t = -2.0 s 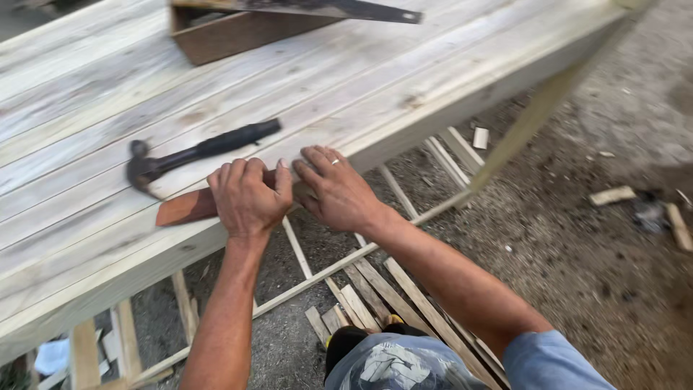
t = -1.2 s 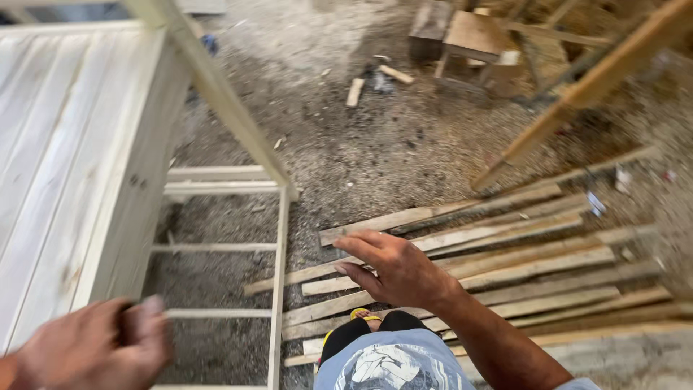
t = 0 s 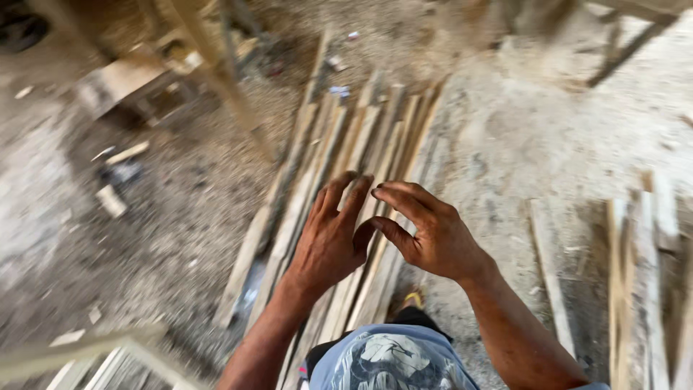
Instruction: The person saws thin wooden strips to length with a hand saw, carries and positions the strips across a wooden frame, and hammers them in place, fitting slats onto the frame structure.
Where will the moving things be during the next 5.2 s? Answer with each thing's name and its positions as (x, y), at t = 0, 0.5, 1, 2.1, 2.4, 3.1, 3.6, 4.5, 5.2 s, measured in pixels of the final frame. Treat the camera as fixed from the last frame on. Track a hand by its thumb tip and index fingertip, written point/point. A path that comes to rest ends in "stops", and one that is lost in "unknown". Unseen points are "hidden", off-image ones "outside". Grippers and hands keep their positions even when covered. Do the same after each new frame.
bundle of long pale wooden slats: hidden outside outside outside outside outside outside (516, 50) (491, 192)
left hand: (370, 226)/(368, 176) (616, 100)/(640, 58) outside outside outside outside outside (514, 44)/(502, 52) (489, 234)/(474, 237)
right hand: (376, 223)/(379, 192) (643, 101)/(654, 79) outside outside outside outside outside (612, 9)/outside (498, 104)/(461, 123)

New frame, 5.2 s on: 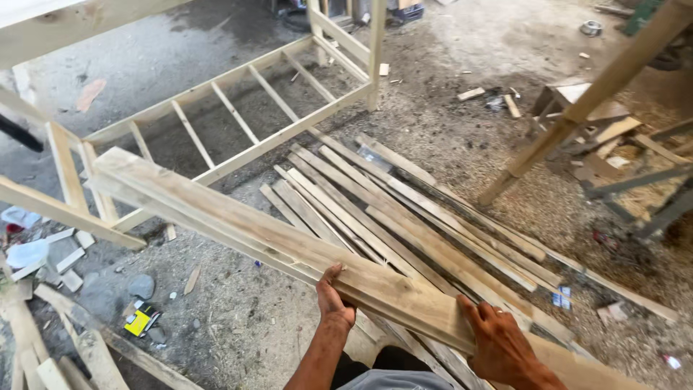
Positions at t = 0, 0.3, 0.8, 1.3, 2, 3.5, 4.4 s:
bundle of long pale wooden slats: (374, 287) (307, 229) (244, 184) (235, 140) (197, 113) (213, 89) (213, 86)
left hand: (337, 265)/(341, 263) (280, 240)/(284, 234) (234, 182)/(242, 180) (221, 140)/(232, 143) (174, 120)/(189, 125) (150, 114)/(169, 124) (149, 112)/(166, 123)
right hand: (477, 357)/(460, 297) (405, 257)/(391, 217) (347, 197)/(335, 166) (321, 164)/(313, 141) (274, 134)/(265, 114) (251, 103)/(253, 101) (241, 100)/(249, 98)

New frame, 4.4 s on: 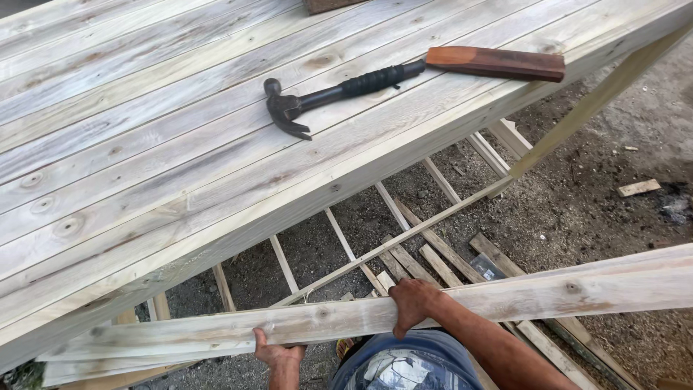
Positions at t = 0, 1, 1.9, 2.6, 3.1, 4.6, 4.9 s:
bundle of long pale wooden slats: (363, 317) (375, 288) (431, 314) (423, 311) (424, 314) (453, 278) (422, 266)
left hand: (250, 324)/(268, 315) (357, 328)/(354, 259) (357, 344)/(361, 298) (259, 295)/(234, 305) (247, 292)/(264, 304) (352, 276)/(330, 257) (348, 269)/(325, 248)
right hand: (401, 336)/(403, 305) (377, 319)/(372, 281) (455, 322)/(450, 334) (464, 308)/(455, 293) (465, 312)/(462, 298) (458, 279)/(446, 266) (426, 263)/(417, 253)

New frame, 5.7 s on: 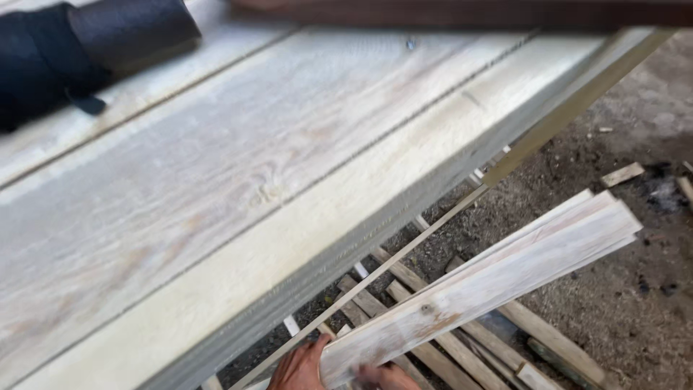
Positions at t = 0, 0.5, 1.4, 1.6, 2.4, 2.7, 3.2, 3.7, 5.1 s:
bundle of long pale wooden slats: (368, 344) (424, 309) (358, 338) (348, 333) (326, 302) (349, 289) stops
hand saw with wooden handle: hidden hidden (650, 355) (531, 286) (369, 258) (367, 270) (351, 253) (371, 278) (335, 185)
left hand: (340, 382)/(326, 334) (338, 357)/(327, 324) (325, 376)/(320, 330) (320, 372)/(318, 323) (309, 332)/(303, 292) (345, 297)/(335, 283) (345, 284)/(340, 286) (311, 275)/(294, 266) (316, 320)/(304, 286)
right hand: (355, 366)/(353, 362) (603, 167)/(622, 163) (565, 363)/(558, 377) (473, 375)/(469, 383) (376, 301)/(383, 281) (374, 317)/(374, 291) (393, 269)/(402, 243) (421, 255)/(421, 248) (362, 228)/(363, 220)

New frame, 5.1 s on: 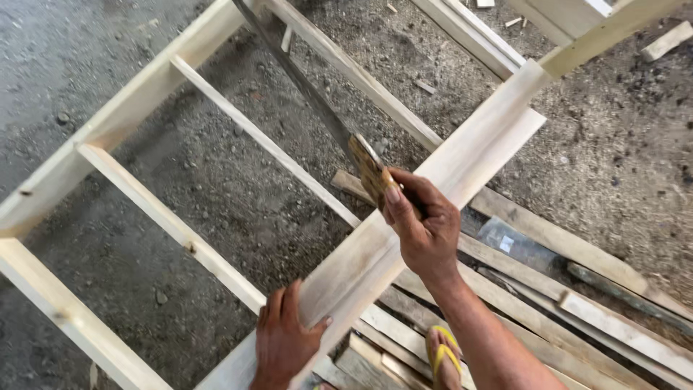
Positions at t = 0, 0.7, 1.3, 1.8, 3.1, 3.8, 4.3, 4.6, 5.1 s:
hand saw with wooden handle: (325, 114) (385, 94) (381, 27) outside (295, 50) outside (295, 8) (300, 32) (299, 70)
single pale wooden slat: (363, 247) (330, 211) (350, 175) (308, 208) (234, 188) (236, 175) (230, 153) stops
single pale wooden slat: hidden (446, 167) (446, 167) (446, 167) (446, 167) (446, 167) (446, 167) (446, 167) (365, 216)
left hand: (326, 325)/(296, 278) (282, 290)/(261, 246) (338, 208)/(327, 164) (330, 204)/(323, 159) (247, 203)/(223, 167) (242, 199)/(216, 159) (298, 132)/(272, 113) (401, 181)/(363, 160) (393, 211)/(383, 178)
right hand: (396, 194)/(391, 176) (462, 152)/(459, 141) (461, 89)/(459, 73) (433, 54)/(428, 44) (378, 90)/(373, 82) (373, 45)/(369, 38) (363, 61)/(360, 50) (363, 82)/(360, 67) (369, 141)/(366, 129)

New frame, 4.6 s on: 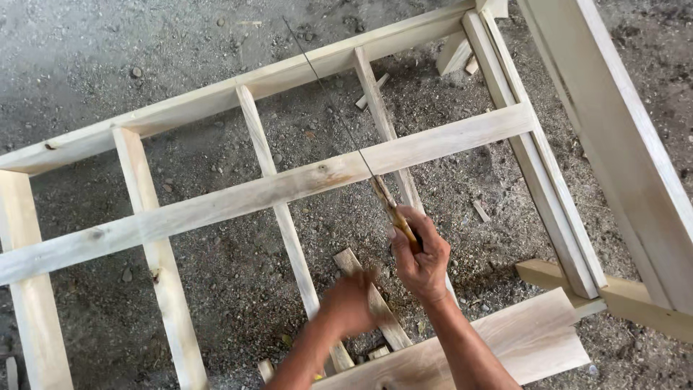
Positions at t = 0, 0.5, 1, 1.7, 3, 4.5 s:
hand saw with wooden handle: (355, 146) (340, 174) (360, 145) (395, 115) (307, 140) (328, 193)
single pale wooden slat: (444, 350) (324, 357) (277, 310) (272, 260) (278, 228) (257, 210)
left hand: (389, 324)/(367, 270) (365, 347)/(374, 306) (338, 307)/(334, 251) (241, 283)/(247, 247) (255, 259)/(243, 216) outside/(327, 341)
right hand: (393, 228)/(399, 210) (369, 283)/(374, 268) (395, 256)/(381, 234) (417, 214)/(396, 200) (348, 229)/(333, 197) (361, 302)/(361, 269)

